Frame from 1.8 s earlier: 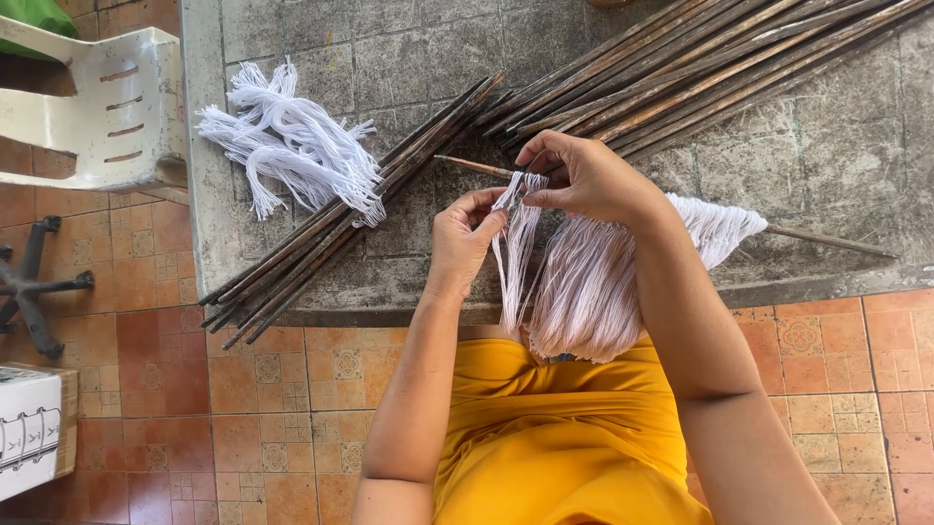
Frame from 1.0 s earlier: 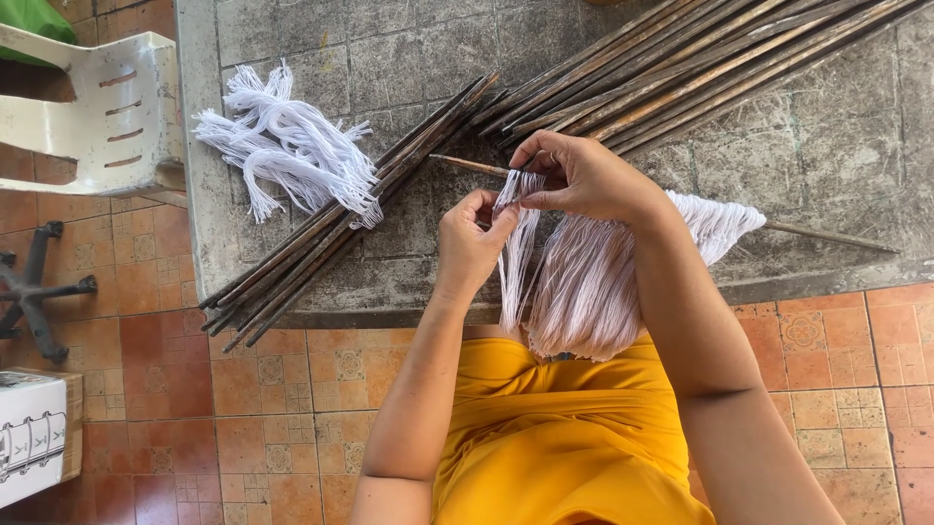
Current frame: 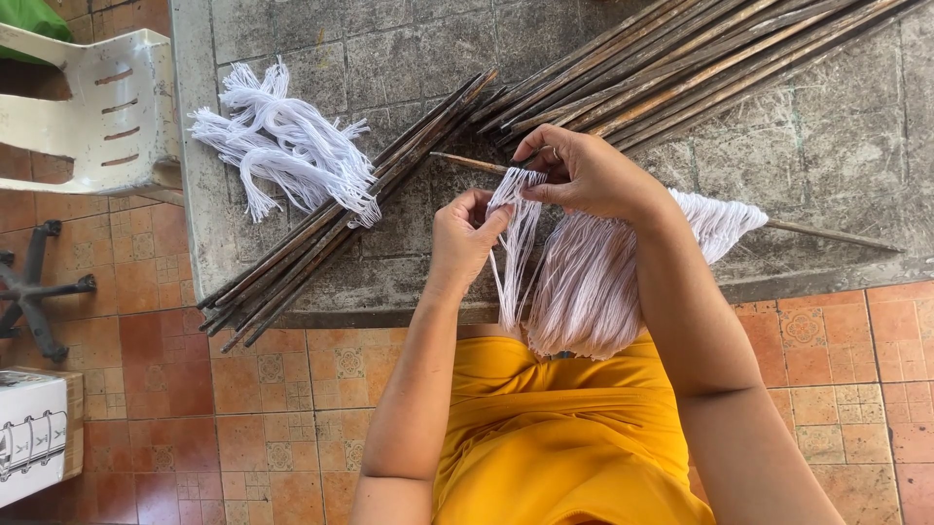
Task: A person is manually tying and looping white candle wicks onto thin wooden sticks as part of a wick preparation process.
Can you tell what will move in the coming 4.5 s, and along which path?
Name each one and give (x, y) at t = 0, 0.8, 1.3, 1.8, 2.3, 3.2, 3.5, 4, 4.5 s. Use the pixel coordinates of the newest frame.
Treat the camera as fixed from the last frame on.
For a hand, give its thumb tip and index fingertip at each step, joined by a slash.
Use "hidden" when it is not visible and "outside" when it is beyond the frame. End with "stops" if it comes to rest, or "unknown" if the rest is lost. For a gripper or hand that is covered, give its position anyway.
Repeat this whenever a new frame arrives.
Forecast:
left hand: (513, 212)/(506, 208) (515, 213)/(508, 209) (518, 211)/(510, 189) (518, 211)/(513, 203) (516, 207)/(510, 209) (481, 163)/(492, 149) (484, 177)/(497, 167) (496, 371)/(468, 380) (515, 223)/(504, 209)
right hand: (523, 197)/(518, 158) (525, 201)/(523, 155) (533, 199)/(523, 158) (532, 198)/(521, 155) (534, 192)/(528, 154) (569, 217)/(550, 166) (503, 164)/(520, 166) (504, 188)/(519, 200) (499, 205)/(497, 170)

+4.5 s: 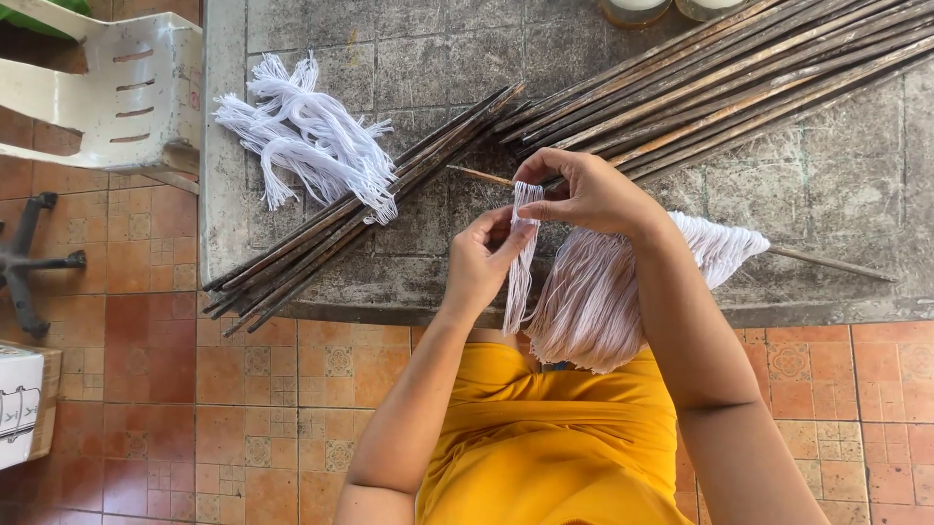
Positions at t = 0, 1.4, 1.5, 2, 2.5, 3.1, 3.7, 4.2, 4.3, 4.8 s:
wooden stick strung with white wicks: (613, 254) (617, 254) (617, 255) (617, 255) (619, 255) (619, 254) (621, 253) (623, 270) (618, 273) (636, 266)
left hand: (532, 232)/(522, 219) (518, 221)/(511, 217) (520, 222)/(513, 213) (520, 224)/(509, 216) (529, 219)/(520, 218) (526, 228)/(519, 222) (534, 221)/(528, 217) (537, 235)/(518, 213) (561, 219)/(547, 201) (722, 170)/(731, 151)
right hand: (520, 213)/(521, 180) (525, 206)/(523, 182) (526, 206)/(524, 182) (528, 210)/(528, 184) (527, 209)/(527, 185) (528, 208)/(529, 181) (531, 208)/(533, 177) (542, 214)/(551, 176) (552, 217)/(557, 190) (560, 216)/(551, 193)

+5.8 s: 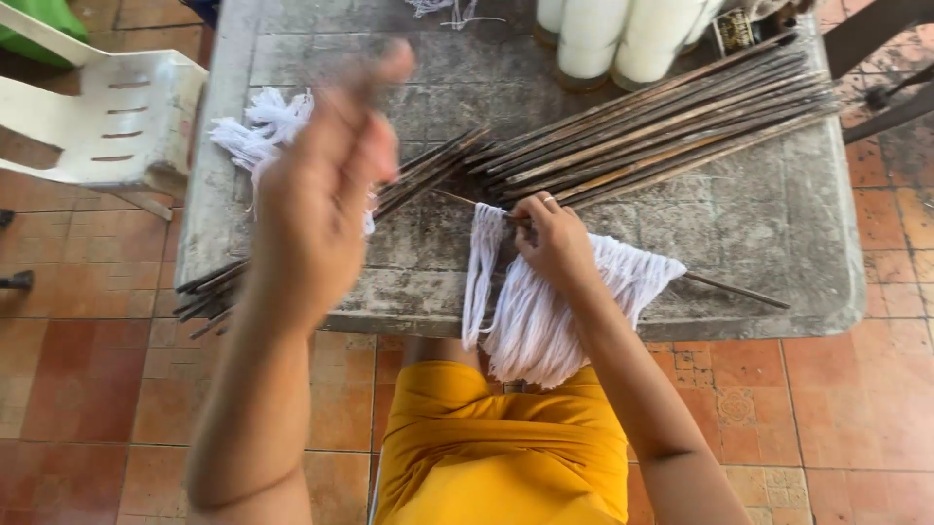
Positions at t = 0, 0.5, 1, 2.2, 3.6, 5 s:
wooden stick strung with white wicks: (569, 284) (554, 286) (553, 285) (549, 289) (520, 299) (542, 281)
thin dark wooden stick: (358, 90) (376, 266) (260, 300) (295, 309) (117, 126) hidden
left hand: (363, 135)/(382, 145) (351, 287)/(360, 273) (341, 269)/(340, 261) (352, 289)/(371, 273) (249, 94)/(236, 91) (437, 258)/(435, 250)
right hand: (521, 234)/(516, 216) (504, 229)/(507, 220) (515, 230)/(506, 219) (514, 234)/(488, 219) (489, 246)/(458, 241) (663, 263)/(657, 215)

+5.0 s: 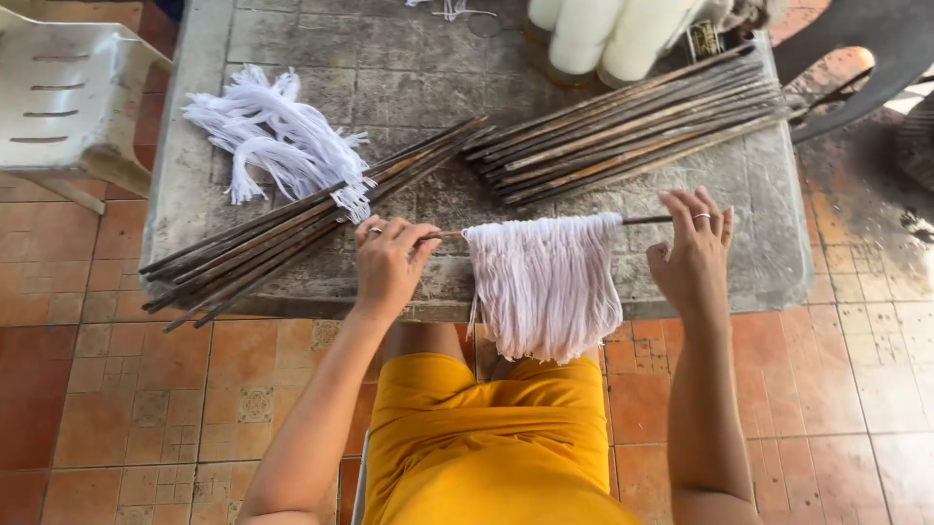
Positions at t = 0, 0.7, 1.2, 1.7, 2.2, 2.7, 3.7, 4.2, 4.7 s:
wooden stick strung with white wicks: (546, 262) (554, 277) (548, 247) (545, 240) (546, 242) (547, 241) (556, 248) (548, 246) (547, 242)
left hand: (441, 242)/(439, 234) (507, 232)/(514, 222) (486, 198)/(484, 191) (491, 210)/(494, 208) (498, 221)/(500, 221) (517, 216)/(506, 214) (474, 382)/(454, 406) (497, 234)/(491, 217) (488, 240)/(479, 219)
right hand: (656, 245)/(654, 199) (640, 249)/(629, 230) (513, 209)/(513, 197) (525, 204)/(512, 181) (529, 210)/(514, 179) (525, 206)/(513, 178) (525, 208)/(489, 181) (482, 210)/(476, 184) (479, 202)/(474, 182)

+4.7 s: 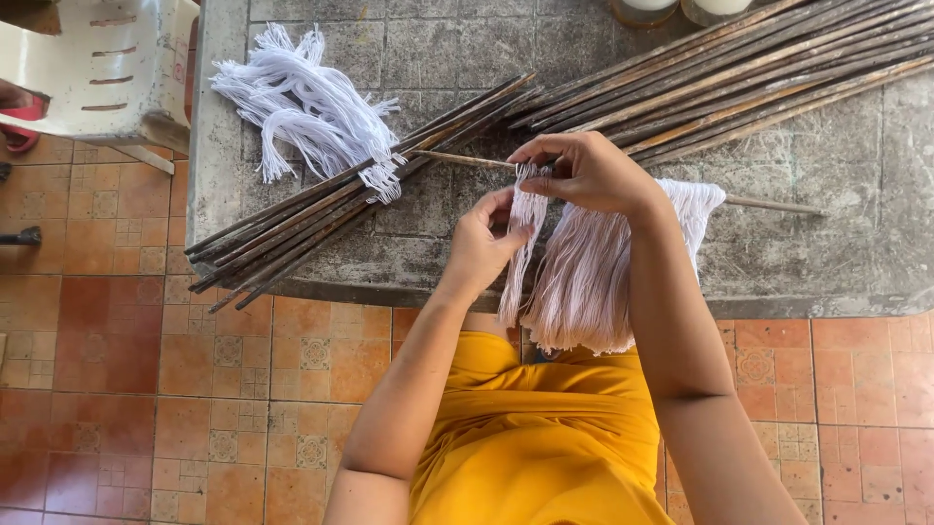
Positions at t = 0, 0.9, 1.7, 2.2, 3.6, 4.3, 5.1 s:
left hand: (531, 226)/(523, 201) (523, 202)/(523, 189) (512, 359)/(513, 380) (522, 211)/(518, 205) (518, 205)/(506, 197) (504, 199)/(508, 194) (512, 219)/(505, 186)
right hand: (521, 187)/(516, 162) (573, 202)/(553, 174) (560, 195)/(532, 161) (520, 189)/(515, 154) (518, 187)/(512, 153) (522, 183)/(520, 154) (521, 177)/(519, 149)

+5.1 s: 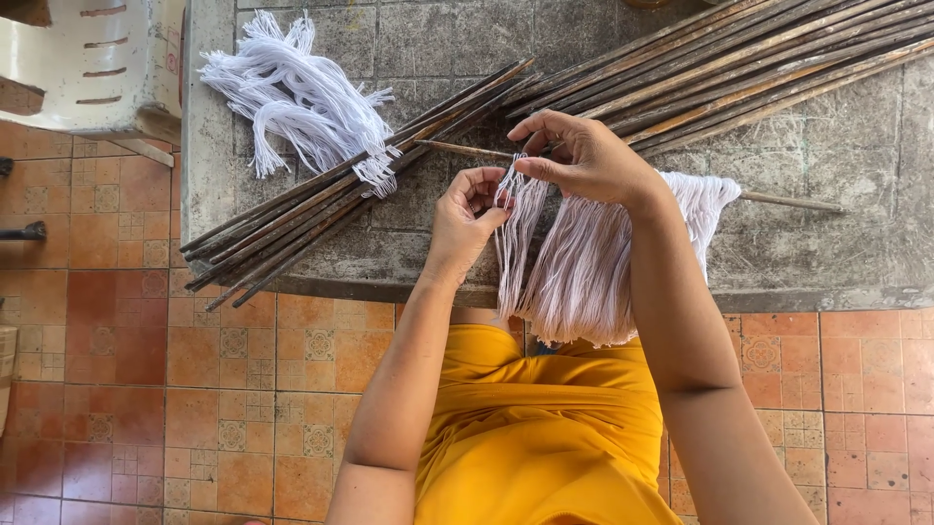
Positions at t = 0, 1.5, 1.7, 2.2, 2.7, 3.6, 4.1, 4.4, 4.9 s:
left hand: (510, 211)/(502, 176) (519, 199)/(511, 178) (523, 197)/(517, 186) (517, 194)/(511, 181) (523, 198)/(516, 190) (519, 194)/(516, 181) (531, 193)/(526, 189) (530, 194)/(525, 190) (513, 190)/(505, 186)
right hand: (518, 168)/(515, 138) (527, 184)/(519, 142) (526, 184)/(518, 141) (534, 183)/(521, 140) (534, 186)/(521, 139) (532, 183)/(523, 139) (529, 181)/(522, 137) (530, 182)/(522, 136) (541, 185)/(526, 139)

